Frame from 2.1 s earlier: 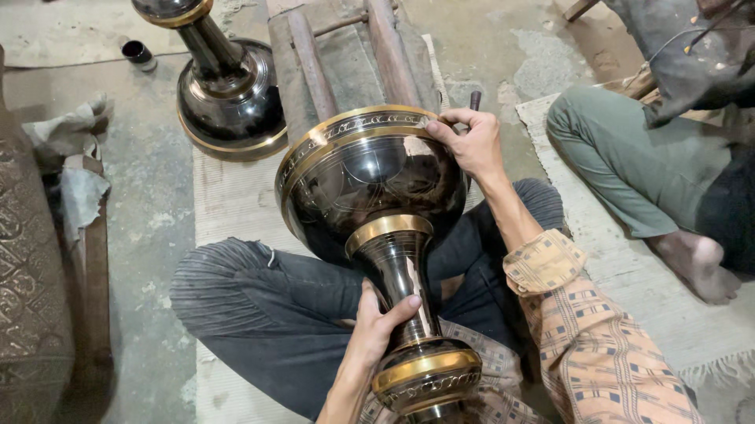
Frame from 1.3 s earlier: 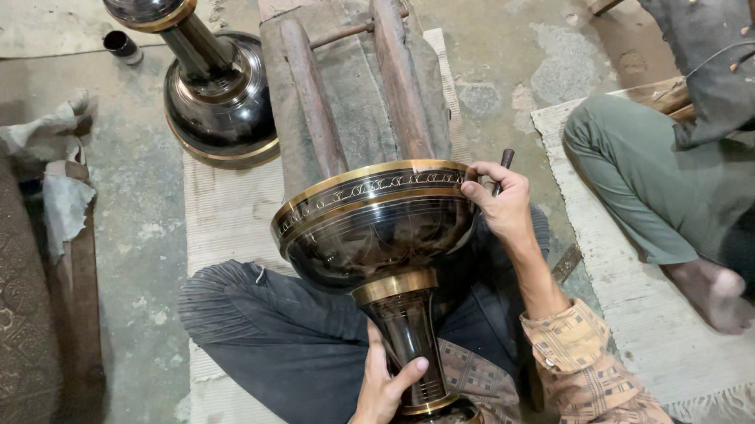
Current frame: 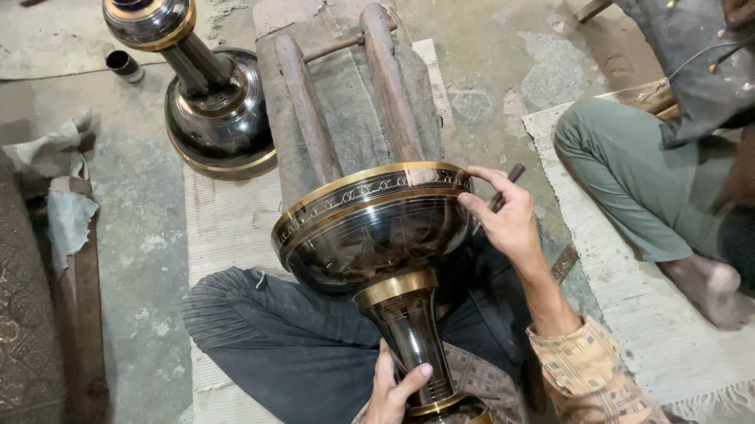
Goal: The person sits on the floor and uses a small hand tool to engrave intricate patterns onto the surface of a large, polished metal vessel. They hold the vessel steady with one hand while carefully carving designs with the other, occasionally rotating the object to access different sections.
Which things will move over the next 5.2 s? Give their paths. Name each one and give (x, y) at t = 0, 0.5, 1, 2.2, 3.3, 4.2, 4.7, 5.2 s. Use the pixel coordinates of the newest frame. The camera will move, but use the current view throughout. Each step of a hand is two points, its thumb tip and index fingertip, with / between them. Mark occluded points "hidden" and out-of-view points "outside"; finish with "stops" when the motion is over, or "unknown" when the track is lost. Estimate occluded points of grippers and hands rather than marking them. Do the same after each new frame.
engraved black and brass vase: (392, 277) (394, 280) (394, 279) (341, 326) (167, 413) (196, 418) (210, 420) (210, 420)
small engraving tool: (508, 183) (535, 226) (538, 221) (470, 167) (564, 202) (540, 184) (534, 196) (561, 247)
left hand: (424, 368)/(415, 327) (426, 362)/(410, 321) (408, 367)/(396, 335) outside/(244, 399) outside unknown
right hand: (462, 197)/(472, 171) (505, 240)/(505, 219) (506, 224)/(507, 211) (428, 200)/(428, 193) (528, 217)/(526, 203) (510, 197)/(507, 180) (507, 208)/(504, 193) (533, 250)/(532, 239)

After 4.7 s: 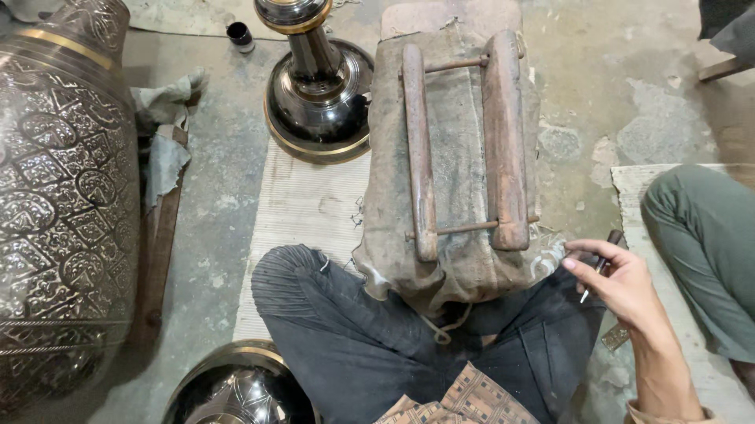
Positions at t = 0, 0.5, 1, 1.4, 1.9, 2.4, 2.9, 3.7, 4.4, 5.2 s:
plain black and brass vase: (316, 77) (316, 77) (320, 97) (312, 99) (244, 78) (374, 341) (430, 349) (439, 338) (433, 355) (428, 354)
small engraving tool: (602, 261) (618, 319) (624, 367) (663, 381) (651, 359) (580, 321) (599, 303) (585, 289) (575, 288) (568, 289)
left hand: (284, 373)/(261, 339) (283, 153)/(250, 124) (325, 62)/(288, 43) (316, 54)/(273, 27) (258, 84)/(215, 45) (254, 308)/(221, 269) outside outside outside outside
right hand: (570, 266)/(569, 251) (587, 316)/(587, 304) (590, 356)/(590, 346) (616, 372)/(619, 360) (601, 367)/(606, 352) (556, 332)/(532, 316) (584, 297)/(565, 313) (572, 292)/(556, 288) (565, 289)/(547, 295) (560, 288)/(544, 295)

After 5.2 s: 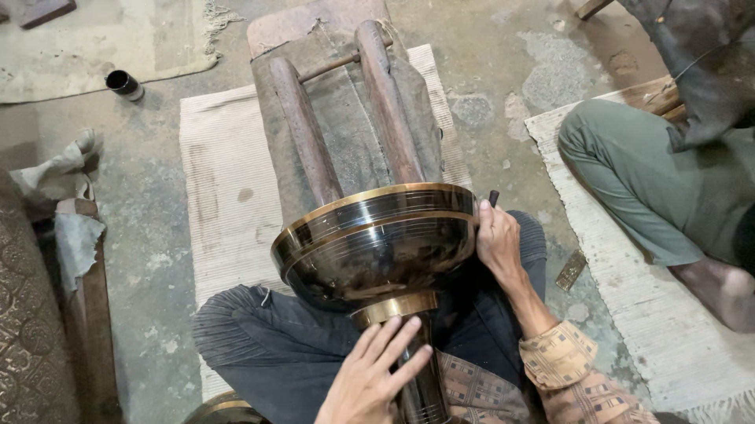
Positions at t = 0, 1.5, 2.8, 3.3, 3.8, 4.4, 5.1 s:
small engraving tool: (493, 200) (495, 199) hidden (471, 359) stops
metal divider compass: hidden hidden hidden (535, 332) (464, 234) (434, 237) (429, 237)
left hand: (396, 394)/(424, 349) (328, 249)/(292, 211) (350, 253)/(303, 211) (376, 258)/(322, 213) (407, 273)/(398, 254) (407, 276)/(405, 238) (405, 273)/(406, 238)
right hand: (486, 202)/(479, 213) (466, 207)/(480, 188) (484, 366)/(485, 320) (522, 317)/(526, 299) (463, 257)/(460, 216) (442, 262)/(423, 217) (439, 263)/(412, 215)

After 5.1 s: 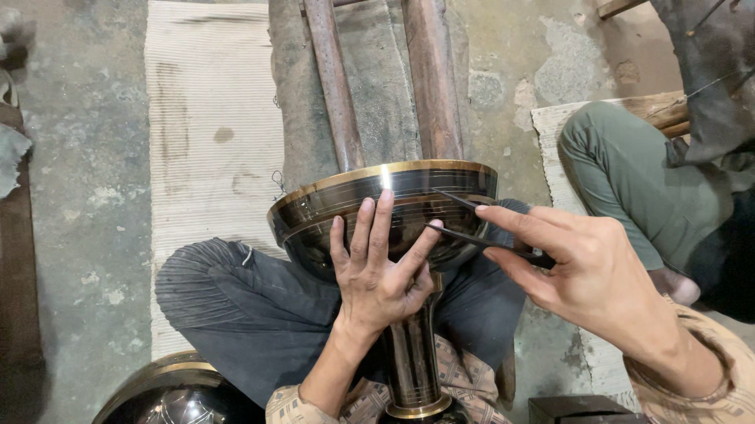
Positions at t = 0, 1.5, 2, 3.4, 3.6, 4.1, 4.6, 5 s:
plain black and brass vase: (401, 269) (399, 266) (401, 272) (399, 263) (400, 262) (399, 263) (385, 266) (375, 266)
metal divider compass: (490, 228) (487, 224) hidden hidden hidden hidden hidden (412, 225)
left hand: (422, 257)/(437, 221) (425, 255)/(439, 219) (368, 249)/(350, 205) (395, 267)/(414, 207) (394, 264)/(414, 205) (378, 248)/(380, 177) (354, 222)/(353, 146) (350, 216)/(351, 148)
right hand: (491, 258)/(477, 202) (493, 251)/(481, 202) (482, 250)/(434, 206) (478, 231)/(460, 212) (474, 224)/(472, 214) (468, 232)/(462, 213) (446, 259)/(415, 210) (414, 279)/(394, 220)

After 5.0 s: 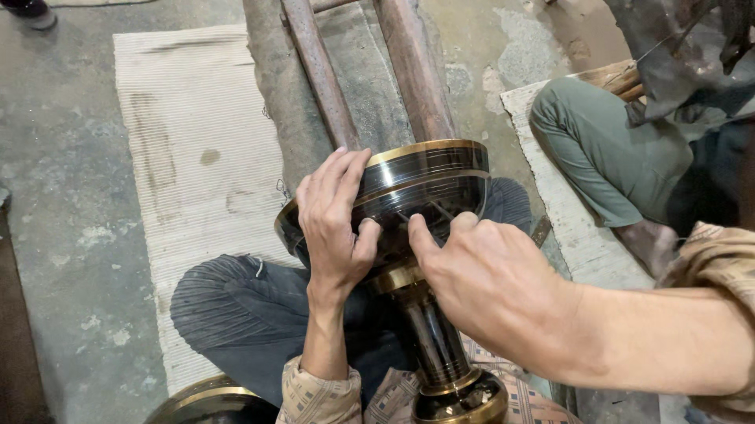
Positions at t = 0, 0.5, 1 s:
right hand: (444, 266)/(415, 215) (452, 272)/(416, 220) (479, 262)/(454, 215)

